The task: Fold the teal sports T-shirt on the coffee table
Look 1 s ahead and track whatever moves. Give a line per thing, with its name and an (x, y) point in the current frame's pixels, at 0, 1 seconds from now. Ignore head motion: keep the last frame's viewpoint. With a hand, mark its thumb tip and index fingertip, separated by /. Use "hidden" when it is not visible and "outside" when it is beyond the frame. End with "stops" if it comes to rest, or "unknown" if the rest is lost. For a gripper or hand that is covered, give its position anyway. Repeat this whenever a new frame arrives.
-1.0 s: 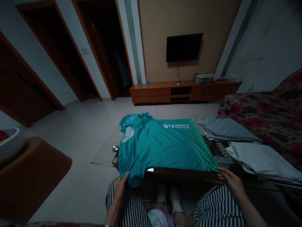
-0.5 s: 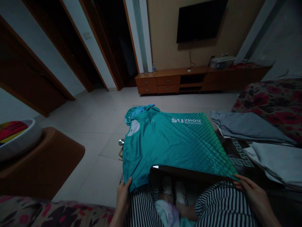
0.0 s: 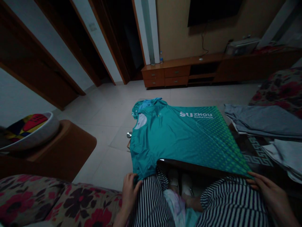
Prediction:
left hand: (138, 180)/(137, 177) (147, 177)/(149, 170)

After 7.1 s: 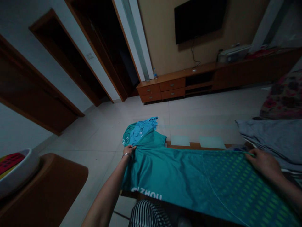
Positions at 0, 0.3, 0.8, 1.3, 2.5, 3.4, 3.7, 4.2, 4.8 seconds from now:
teal sports T-shirt: (193, 177) (195, 177) (193, 175) (190, 179) outside (181, 211) (179, 212) (178, 209) (183, 206)
left hand: (137, 147)/(134, 149) (137, 146)/(135, 148) (134, 146)/(132, 150) (126, 175)/(124, 172) (118, 204)/(117, 199) (131, 178)/(131, 172) (132, 175)/(131, 173) (136, 172)/(140, 172) (132, 169)/(132, 171)
right hand: (245, 154)/(248, 155) (245, 151)/(247, 150) (250, 156)/(256, 154) (272, 194)/(278, 195) unknown

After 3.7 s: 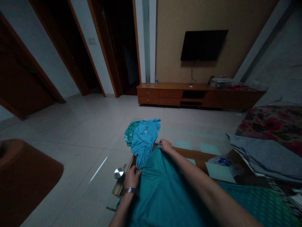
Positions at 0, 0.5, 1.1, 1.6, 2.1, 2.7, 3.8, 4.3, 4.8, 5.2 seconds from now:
teal sports T-shirt: (189, 207) (190, 203) (192, 202) (198, 206) (196, 199) (203, 200) (191, 180) (192, 185) (203, 201) (198, 199)
left hand: (140, 171)/(139, 169) (149, 167)/(150, 167) (141, 165)/(139, 167) (142, 163)/(139, 166) (144, 161)/(139, 164) (195, 172)/(197, 172) (236, 178)/(233, 177) (236, 176)/(231, 173) (196, 171)/(191, 166) (179, 157)/(181, 156)
right hand: (159, 147)/(160, 145) (159, 141)/(160, 141) (169, 142)/(170, 144) (175, 151)/(175, 150) (239, 182)/(231, 176) (272, 187)/(268, 184) (276, 183)/(271, 179) (272, 184)/(266, 177) (272, 183)/(265, 178) (268, 181)/(261, 176)

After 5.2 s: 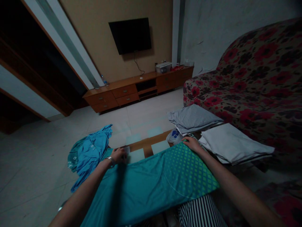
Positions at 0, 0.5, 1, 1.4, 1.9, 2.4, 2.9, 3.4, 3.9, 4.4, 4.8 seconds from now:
teal sports T-shirt: (144, 186) (146, 185) (147, 184) (145, 177) (144, 177) (149, 181) (150, 186) (151, 187) (143, 189) (135, 193) (137, 191)
left hand: (123, 160)/(125, 158) (122, 157)/(126, 151) (118, 149)/(119, 149) (119, 148)/(120, 144) (130, 166)/(129, 156) (98, 195)/(96, 186) (92, 214)/(92, 198) (96, 202)/(94, 190) (101, 194)/(98, 186) (101, 195)/(98, 185) (99, 194)/(96, 185)
right hand: (185, 142)/(182, 141) (183, 143)/(182, 142) (184, 141)/(183, 140) (182, 138)/(182, 135) (174, 147)/(173, 141) (189, 169)/(188, 159) (194, 170)/(191, 161) (194, 169)/(191, 160) (120, 156)/(120, 153) (109, 153)/(110, 151) (105, 152)/(103, 149)

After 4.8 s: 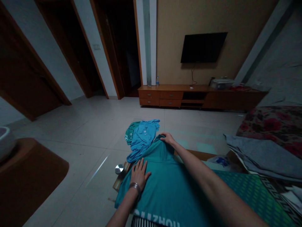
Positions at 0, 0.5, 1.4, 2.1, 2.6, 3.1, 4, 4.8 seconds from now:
teal sports T-shirt: (186, 194) (192, 201) (207, 199) (204, 199) (205, 200) (209, 202) stops
left hand: (150, 172)/(148, 162) (146, 172)/(144, 163) (141, 160)/(137, 157) (143, 159)/(139, 158) (142, 164)/(139, 156) (144, 167)/(141, 159) (161, 198)/(157, 185) (142, 181)/(142, 175)
right hand: (161, 139)/(159, 136) (166, 166)/(158, 163) (178, 167)/(177, 163) (176, 168)/(173, 161) (175, 168)/(176, 162) (177, 171)/(176, 164) (176, 169)/(174, 160) (176, 168)/(174, 163)

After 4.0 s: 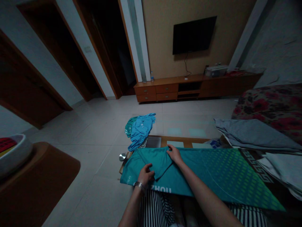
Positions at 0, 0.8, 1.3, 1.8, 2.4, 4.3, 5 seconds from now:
teal sports T-shirt: (196, 170) (195, 170) (195, 171) (194, 171) (193, 170) (209, 168) (216, 172)
left hand: (155, 172)/(153, 164) (141, 162)/(140, 159) (137, 153)/(136, 148) (155, 161)/(151, 152) (160, 165)/(159, 155) (243, 145)/(238, 144) (263, 145)/(256, 144)
right hand: (168, 151)/(167, 145) (168, 150)/(167, 147) (169, 150)/(168, 146) (163, 158)/(162, 151) (163, 160)/(163, 152) (288, 194)/(288, 191) outside

